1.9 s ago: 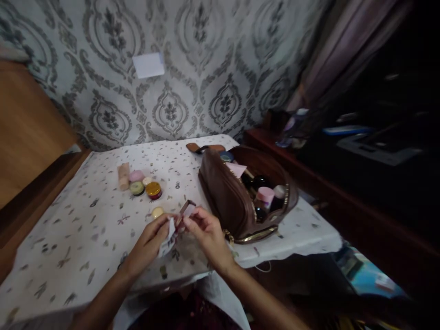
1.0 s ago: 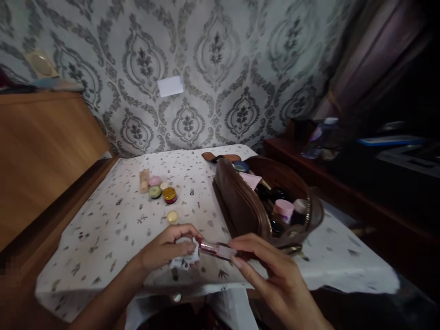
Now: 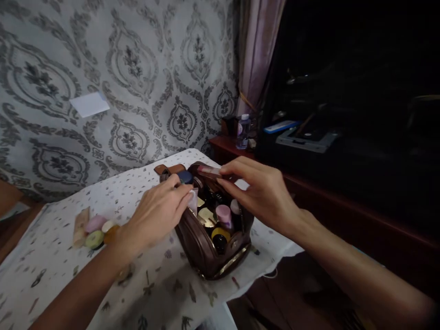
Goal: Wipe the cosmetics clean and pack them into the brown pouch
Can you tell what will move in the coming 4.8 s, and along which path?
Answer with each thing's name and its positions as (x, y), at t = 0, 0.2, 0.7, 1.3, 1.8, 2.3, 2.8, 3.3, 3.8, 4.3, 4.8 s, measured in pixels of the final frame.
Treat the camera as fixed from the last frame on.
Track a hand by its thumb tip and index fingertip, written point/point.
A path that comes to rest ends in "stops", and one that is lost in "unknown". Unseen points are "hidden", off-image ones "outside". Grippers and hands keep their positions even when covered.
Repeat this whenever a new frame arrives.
white wipe: (192, 195) (193, 194) (191, 197) (191, 198) (187, 200) (178, 196) (172, 195) (136, 223) (103, 236) (79, 245) (61, 252)
beige cosmetic tube: (81, 227) (81, 227) (81, 227) (81, 227) (81, 227) (81, 227) (81, 227) (81, 227) (81, 227) (78, 222) (69, 241)
left hand: (190, 193)/(191, 195) (190, 195)/(191, 197) (189, 197)/(188, 198) (188, 197)/(187, 199) (186, 201)/(197, 197) (184, 205)/(190, 197) (173, 193)/(180, 178) (140, 219)/(147, 206) (68, 249)/(77, 240) (87, 225)/(74, 229) (68, 250)/(57, 249)
right hand: (221, 177)/(219, 179) (211, 175)/(210, 177) (197, 177)/(194, 178) (202, 182)/(201, 185) (219, 196)/(218, 201) (202, 206)/(207, 209) (190, 196)/(184, 195) (190, 198)/(184, 190) (182, 253)/(156, 241) (115, 295)/(109, 297) (86, 304)/(77, 306)

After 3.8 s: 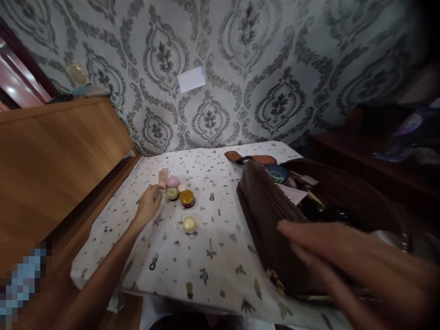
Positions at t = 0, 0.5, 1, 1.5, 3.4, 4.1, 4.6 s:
white wipe: (187, 195) (165, 193) (151, 192) hidden (176, 205) (172, 205) (198, 216)
rounded pink jar: (173, 182) (173, 182) (173, 182) (173, 182) (184, 187) (194, 203) (202, 217)
beige cosmetic tube: (163, 178) (162, 176) (156, 188) (153, 185) (153, 192) stops
left hand: (160, 193)/(164, 189) (167, 182)/(159, 181) (156, 193)/(149, 189) (173, 194)/(167, 188) (180, 179)/(182, 181) (163, 194)/(173, 192) (194, 206)/(203, 200)
right hand: (306, 259)/(278, 229) (194, 245)/(187, 243) (171, 236)/(165, 234) (185, 220)/(189, 207) (189, 208)/(191, 195) (186, 213)/(194, 201) (191, 222)/(189, 210)

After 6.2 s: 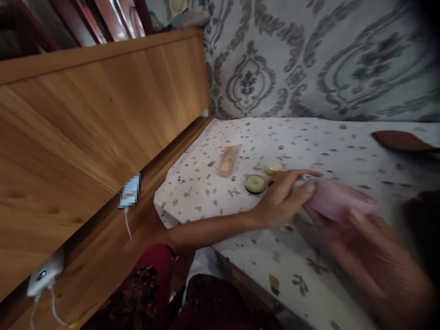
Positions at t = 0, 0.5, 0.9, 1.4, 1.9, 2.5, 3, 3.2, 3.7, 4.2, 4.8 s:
white wipe: (304, 182) (310, 186) (315, 190) (330, 191) (330, 189) (310, 180) (300, 190) (300, 193) (294, 193) (300, 205) (289, 191)
rounded pink jar: (337, 201) (337, 202) (337, 204) (337, 205) (346, 202) (315, 201) (338, 199) (338, 199) (340, 197) (351, 193) (316, 200)
left hand: (310, 177)/(320, 176) (314, 200)/(326, 198) (307, 183)/(319, 191) (322, 197)/(348, 184) (324, 198)/(344, 179) (303, 174)/(317, 179) (337, 206)/(328, 179) (344, 222)/(323, 186) (330, 212)/(316, 194) (331, 200)/(308, 210) (305, 175)/(306, 187)

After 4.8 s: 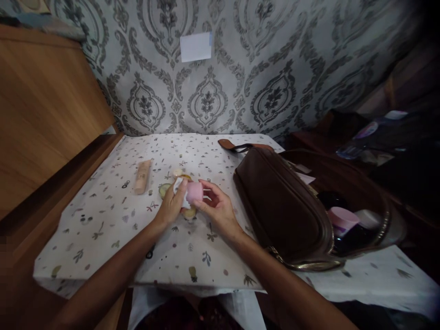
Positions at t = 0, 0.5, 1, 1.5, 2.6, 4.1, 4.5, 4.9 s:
white wipe: (181, 192) (178, 188) (281, 190) hidden hidden (204, 189) (196, 191) (190, 185)
rounded pink jar: (195, 192) (197, 204) (343, 260) (429, 183) (302, 178) stops
red jar with gold lid: (185, 179) (185, 179) (185, 179) (185, 179) (185, 179) (199, 194) (197, 194) (194, 192)
left hand: (184, 178)/(191, 184) (191, 181)/(190, 183) (304, 189)/(302, 186) (280, 174)/(318, 179) (201, 156)/(204, 149) (199, 192)/(209, 183) (196, 186)/(202, 175) (187, 185)/(196, 185)
right hand: (192, 202)/(197, 182) (202, 223)/(201, 188) (350, 310)/(349, 221) (415, 202)/(437, 159) (339, 168)/(325, 158) (193, 197)/(194, 195) (188, 199)/(193, 193) (187, 200)/(191, 192)

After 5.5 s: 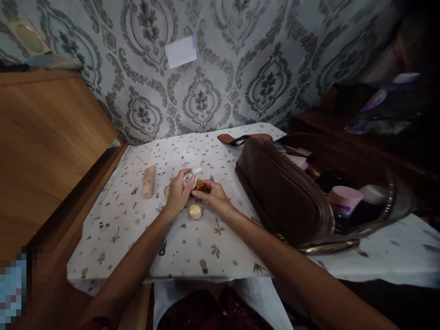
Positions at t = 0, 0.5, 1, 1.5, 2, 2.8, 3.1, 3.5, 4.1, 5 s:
white wipe: (190, 180) (187, 181) (184, 181) (183, 183) (183, 184) (192, 185) (198, 186) (195, 186) (187, 181) (193, 184)
red jar with gold lid: (199, 186) (197, 185) (189, 191) (191, 185) (194, 179) (199, 176) (204, 174) (204, 176) (199, 180) (207, 178)
left hand: (193, 176)/(192, 171) (193, 178)/(193, 175) (188, 175)/(184, 183) (180, 172)/(190, 180) (198, 184)/(195, 177) (198, 191)/(200, 177) (199, 187)/(198, 180) (198, 184)/(196, 182) (191, 175)/(190, 181) (196, 182)/(194, 182)
right hand: (191, 192)/(193, 185) (193, 188)/(197, 180) (189, 201)/(191, 174) (195, 185)/(193, 175) (204, 175)/(200, 176) (199, 181)/(205, 172) (203, 180)/(210, 169) (202, 183)/(207, 170) (200, 180)/(201, 171) (201, 185)/(206, 172)

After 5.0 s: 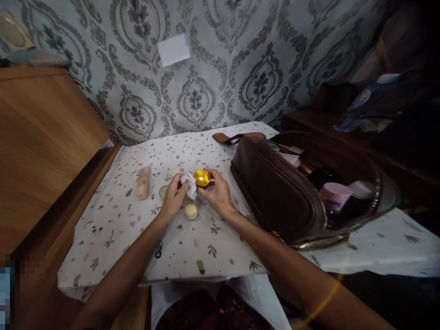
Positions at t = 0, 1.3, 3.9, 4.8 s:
white wipe: (188, 184) (316, 214) (158, 181) (165, 188)
red jar with gold lid: (202, 178) (336, 155) (320, 174) hidden
left hand: (191, 182)/(189, 182) (304, 202)/(310, 205) (156, 171)/(152, 162) (174, 193)/(172, 182)
right hand: (196, 185)/(201, 171) (326, 169)/(331, 147) (308, 242)/(292, 233) (186, 197)/(184, 193)

